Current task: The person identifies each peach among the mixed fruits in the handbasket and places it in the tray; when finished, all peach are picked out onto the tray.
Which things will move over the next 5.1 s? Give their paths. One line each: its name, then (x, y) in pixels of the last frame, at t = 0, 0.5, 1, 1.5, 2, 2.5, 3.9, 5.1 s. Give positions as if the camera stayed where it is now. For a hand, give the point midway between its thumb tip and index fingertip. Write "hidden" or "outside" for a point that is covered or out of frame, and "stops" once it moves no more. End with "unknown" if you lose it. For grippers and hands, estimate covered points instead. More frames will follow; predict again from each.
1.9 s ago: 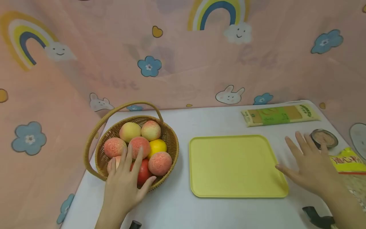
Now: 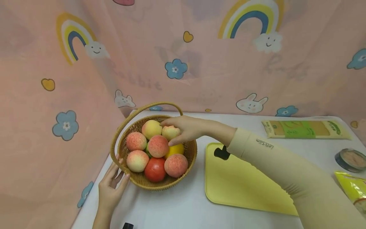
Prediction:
pink speckled peach: (158, 146) (158, 146) (158, 146) (155, 146) (163, 140) (196, 138) (224, 150) (221, 149)
right hand: (170, 134) (159, 138) (162, 145) (160, 146) (167, 139) (201, 137) (227, 148) (214, 141)

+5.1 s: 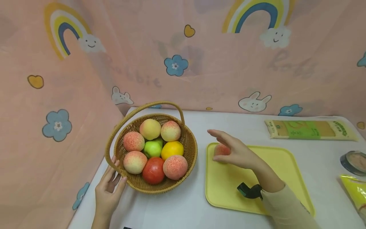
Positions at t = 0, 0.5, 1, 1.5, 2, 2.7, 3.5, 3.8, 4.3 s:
red-pink speckled peach: (134, 142) (134, 142) (134, 142) (134, 142) (133, 142) (133, 143) (131, 137) (131, 135) (153, 140)
right hand: (215, 144) (182, 132) (153, 132) (137, 137) (138, 140) (139, 140) (134, 137) (135, 135) (158, 138)

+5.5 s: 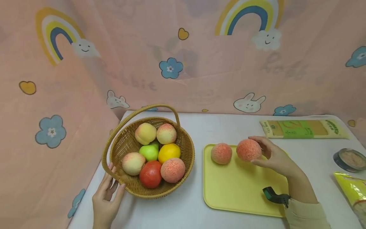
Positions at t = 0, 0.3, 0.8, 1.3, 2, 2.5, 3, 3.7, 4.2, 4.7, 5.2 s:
large yellow peach with red blush: (145, 134) (145, 134) (145, 134) (145, 134) (145, 134) (145, 134) (145, 134) (141, 134) (142, 135) (142, 135) (137, 132)
right hand: (253, 148) (254, 151) (253, 153) (257, 147) (210, 144) (172, 134) (150, 127) (147, 126) (149, 128) (150, 131) (146, 129)

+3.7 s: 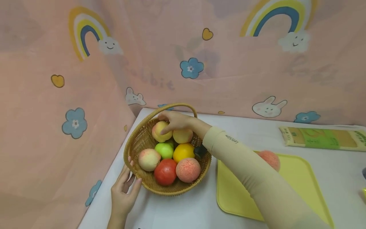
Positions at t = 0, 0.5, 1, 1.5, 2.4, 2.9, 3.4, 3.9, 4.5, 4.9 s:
large yellow peach with red blush: (162, 131) (162, 131) (161, 132) (157, 129) (175, 139) (227, 143) (277, 153) (303, 159) (303, 165) (303, 167)
right hand: (164, 124) (166, 126) (166, 130) (164, 127) (183, 135) (234, 141) (286, 153) (310, 159) (310, 166) (310, 165)

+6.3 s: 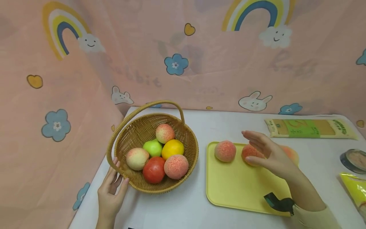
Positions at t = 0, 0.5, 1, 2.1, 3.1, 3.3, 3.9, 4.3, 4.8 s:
cream and red speckled peach: (165, 134) (165, 134) (165, 134) (166, 134) (161, 133) (157, 132) (160, 135) (183, 138) (219, 152)
right hand: (250, 144) (203, 130) (173, 124) (165, 129) (163, 131) (160, 131) (164, 134) (186, 137) (222, 151)

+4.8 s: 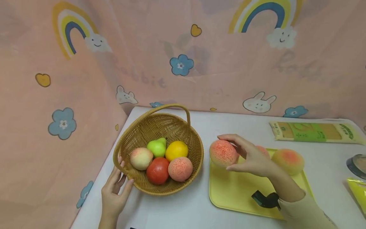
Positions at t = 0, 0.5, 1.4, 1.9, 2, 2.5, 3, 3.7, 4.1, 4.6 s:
cream and red speckled peach: (224, 154) (232, 174) (232, 184) stops
right hand: (227, 153) (235, 171) (235, 183) (236, 178) (236, 174) (226, 159) (186, 140) (147, 144) (143, 150) (144, 153)

